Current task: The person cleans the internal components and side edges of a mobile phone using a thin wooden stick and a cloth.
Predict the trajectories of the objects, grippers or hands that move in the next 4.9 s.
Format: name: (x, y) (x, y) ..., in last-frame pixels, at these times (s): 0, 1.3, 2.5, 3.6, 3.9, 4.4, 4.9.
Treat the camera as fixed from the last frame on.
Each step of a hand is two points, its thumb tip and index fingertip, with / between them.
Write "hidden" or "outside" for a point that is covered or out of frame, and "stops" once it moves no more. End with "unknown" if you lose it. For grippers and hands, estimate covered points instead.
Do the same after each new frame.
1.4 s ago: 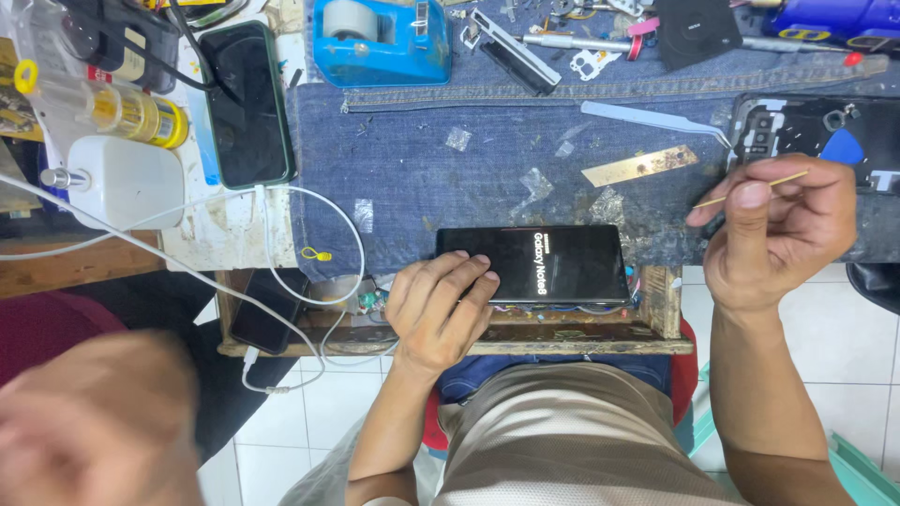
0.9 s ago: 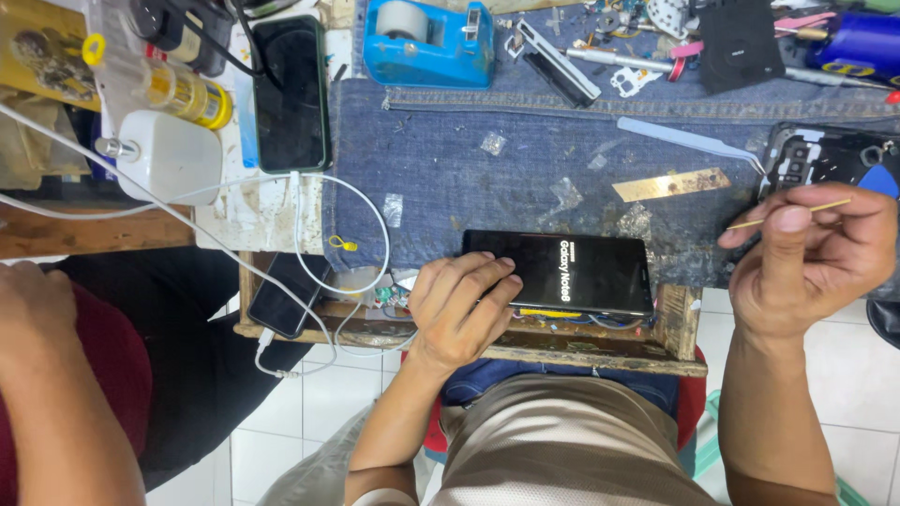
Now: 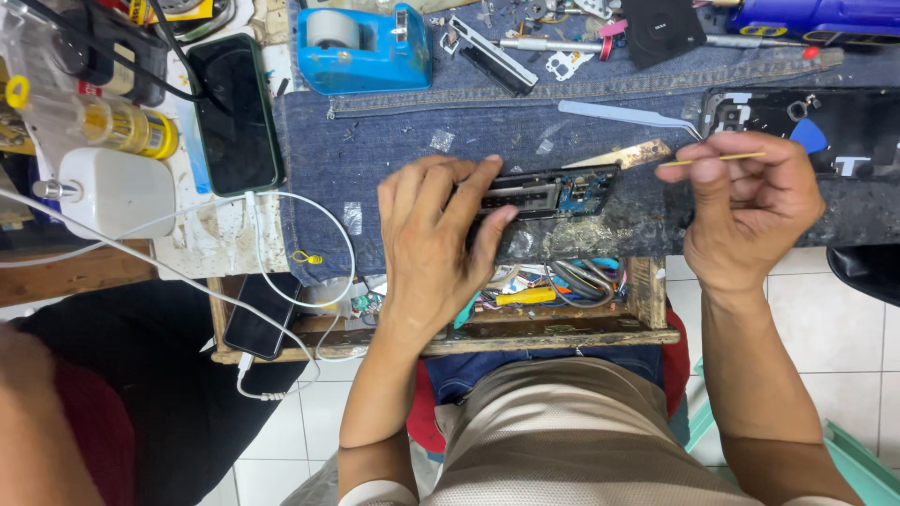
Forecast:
black Samsung Galaxy Note8 phone: (532, 194) (510, 238) (521, 228) (508, 228) stops
thin wooden stick: (713, 159) (618, 196) stops
left hand: (516, 212)/(496, 159) (514, 266)/(495, 251) (525, 252)/(498, 236) (523, 247)/(490, 228) (523, 247)/(490, 231) (524, 250)/(494, 234) (520, 253)/(496, 237)
right hand: (707, 160)/(723, 151) (619, 184)/(617, 170) (647, 82)/(646, 73) (671, 161)/(674, 146) (687, 187)/(689, 171) (742, 206)/(745, 191) (622, 199)/(625, 187)

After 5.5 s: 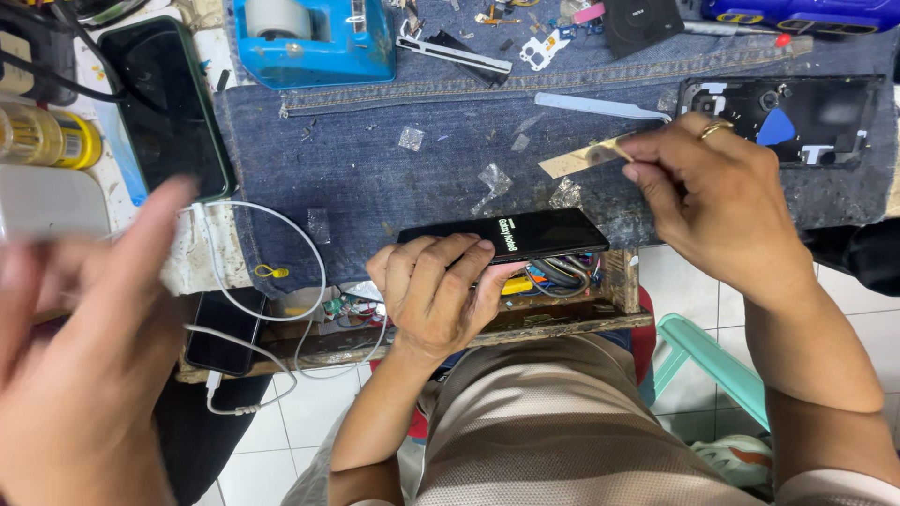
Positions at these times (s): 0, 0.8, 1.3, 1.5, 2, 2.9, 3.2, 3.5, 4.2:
black Samsung Galaxy Note8 phone: (503, 238) (522, 221) (522, 220) (522, 223) (515, 224) (503, 216) (499, 215) (495, 214) (500, 229)
thin wooden stick: (626, 156) (590, 177) stops
left hand: (513, 261)/(487, 246) (534, 252)/(504, 225) (515, 230)/(495, 220) (522, 233)/(496, 221) (519, 236)/(499, 230) (513, 232)/(503, 229) (509, 236)/(502, 232) (510, 235)/(500, 230) (500, 261)/(501, 247)
right hand: (626, 172)/(624, 150) (590, 134)/(602, 120) (514, 225)/(523, 208) (511, 227)/(522, 210) (515, 240)/(527, 227) (530, 220)/(526, 208) (524, 229)/(523, 211) (524, 227)/(527, 213) (537, 243)/(546, 236)

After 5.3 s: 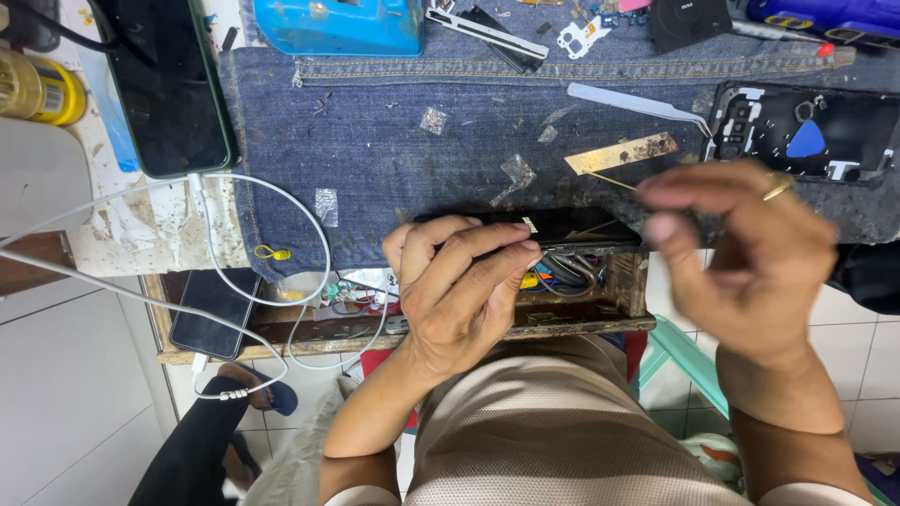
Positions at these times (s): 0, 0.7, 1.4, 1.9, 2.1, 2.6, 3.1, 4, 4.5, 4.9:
thin wooden stick: (617, 183) (652, 162) (611, 245) (611, 257) (608, 262) (612, 262) (610, 258) (605, 210) (603, 187) (603, 187)
right hand: (652, 205)/(656, 190) (676, 174)/(675, 160) (582, 246)/(598, 235) (576, 246)/(596, 240) (574, 247)/(593, 245) (579, 248)/(597, 246) (577, 247)/(598, 242) (617, 223)/(637, 207) (591, 259)/(594, 232) (575, 268)/(572, 248)

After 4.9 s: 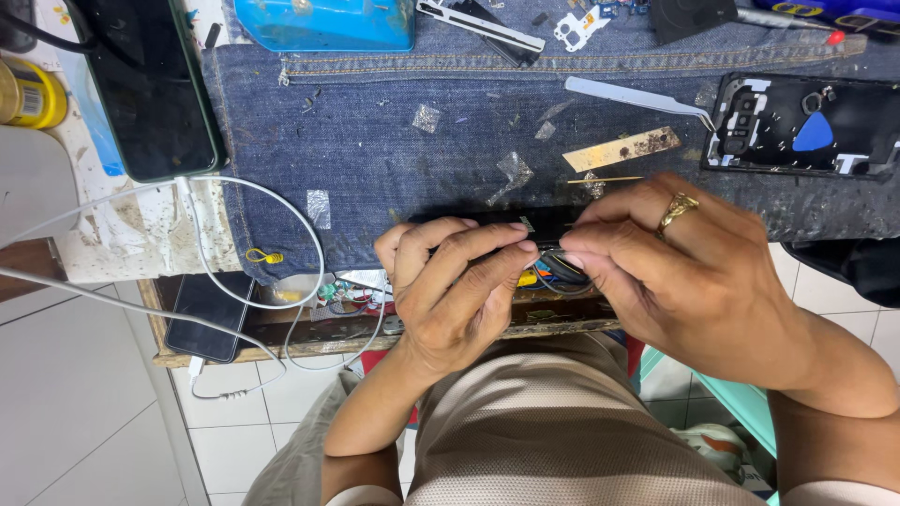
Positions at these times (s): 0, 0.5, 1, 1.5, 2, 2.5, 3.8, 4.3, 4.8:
light blue curved tweezers: (640, 97) (640, 97) (640, 97) (640, 97) (640, 97) (647, 94) (646, 262) (649, 269) (649, 270)
left hand: (522, 262)/(528, 250) (520, 262)/(528, 247) (520, 263)/(529, 248) (530, 267)/(535, 248) (539, 261)/(543, 253) (563, 268)/(530, 252) (559, 255)/(539, 248) stops
right hand: (575, 263)/(572, 243) (568, 251)/(574, 239) (557, 248)/(563, 235) (561, 248)/(569, 236) (698, 172)/(704, 160) (661, 111)/(673, 93) (613, 243)/(586, 237) (621, 244)/(583, 237) (610, 237)/(580, 235)

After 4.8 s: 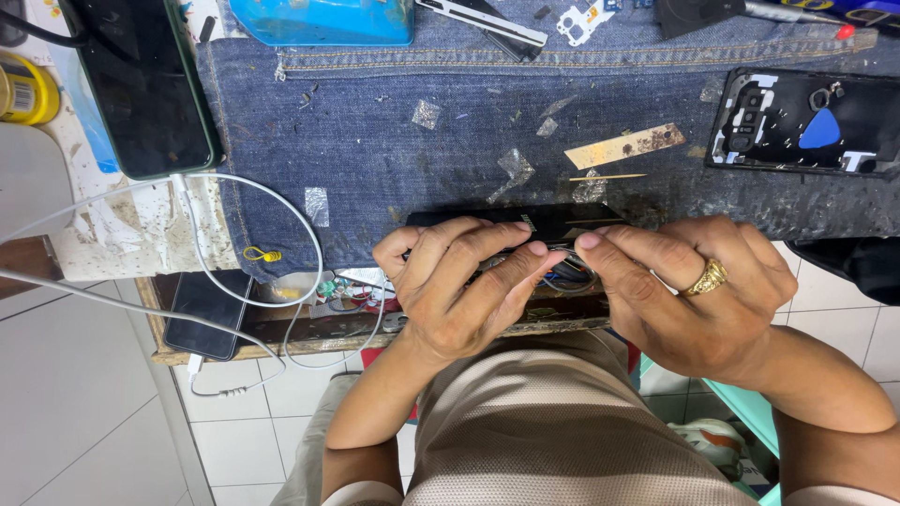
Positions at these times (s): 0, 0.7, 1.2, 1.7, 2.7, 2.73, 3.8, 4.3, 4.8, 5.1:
thin wooden stick: (607, 177) (607, 177) (607, 177) (607, 177) (607, 177) (607, 177) (607, 177) (607, 177) (651, 183) (617, 248)
light blue curved tweezers: (652, 274) (651, 277) (647, 279) (649, 279) (649, 282) (650, 282) (655, 284) (688, 126) (688, 154) (688, 154)
left hand: (559, 255)/(539, 247) (559, 256)/(539, 245) (560, 258)/(539, 245) (558, 257)/(538, 246) (558, 263)/(543, 251) (556, 265)/(543, 250) (554, 264)/(552, 249) (558, 271)/(549, 262) (554, 264)/(545, 249) (560, 262)/(551, 246)
right hand: (612, 238)/(581, 236) (624, 249)/(582, 237) (621, 251)/(582, 235) (624, 247)/(583, 235) (621, 243)/(580, 235) (622, 245)/(581, 235) (621, 247)/(588, 240) (670, 135)/(675, 124) (645, 209)/(656, 189) (594, 252)/(608, 239)

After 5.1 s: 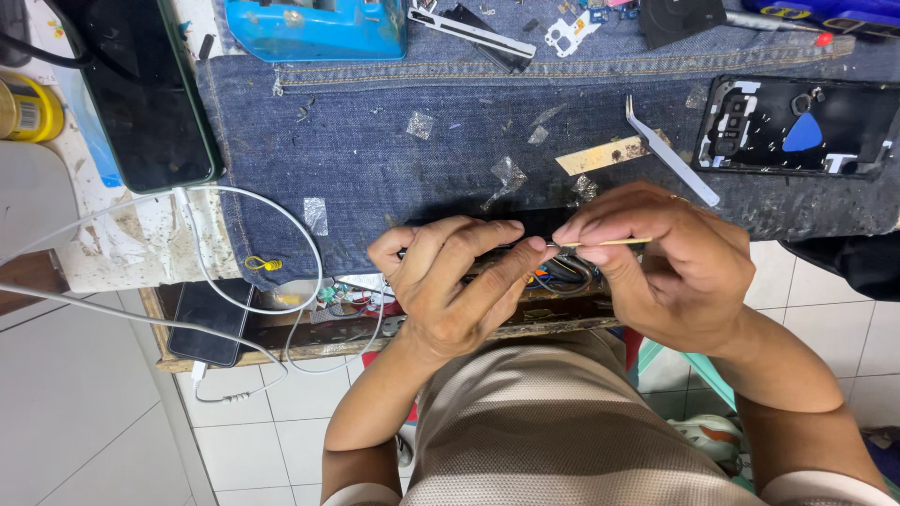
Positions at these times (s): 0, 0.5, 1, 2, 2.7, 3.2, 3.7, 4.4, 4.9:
black Samsung Galaxy Note8 phone: (515, 228) (513, 227) (515, 228) (512, 227) (517, 230) (520, 241) (552, 211) (543, 95) (518, 92)
thin wooden stick: (605, 243) (594, 245) (590, 251) (590, 258) (641, 189) (621, 166) stops
left hand: (551, 259)/(541, 243) (546, 250)/(539, 239) (546, 252)/(538, 237) (543, 254)/(540, 237) (539, 269)/(541, 243) (510, 265)/(512, 246) (517, 293)/(501, 232) (601, 149)/outside (569, 135)/outside
right hand: (582, 247)/(595, 235) (564, 233)/(578, 228) (562, 244)/(576, 233) (559, 243)/(577, 238) (595, 207)/(598, 191) (621, 286)/(624, 189) (644, 158)/(633, 135) (604, 7)/outside (608, 55)/(581, 39)

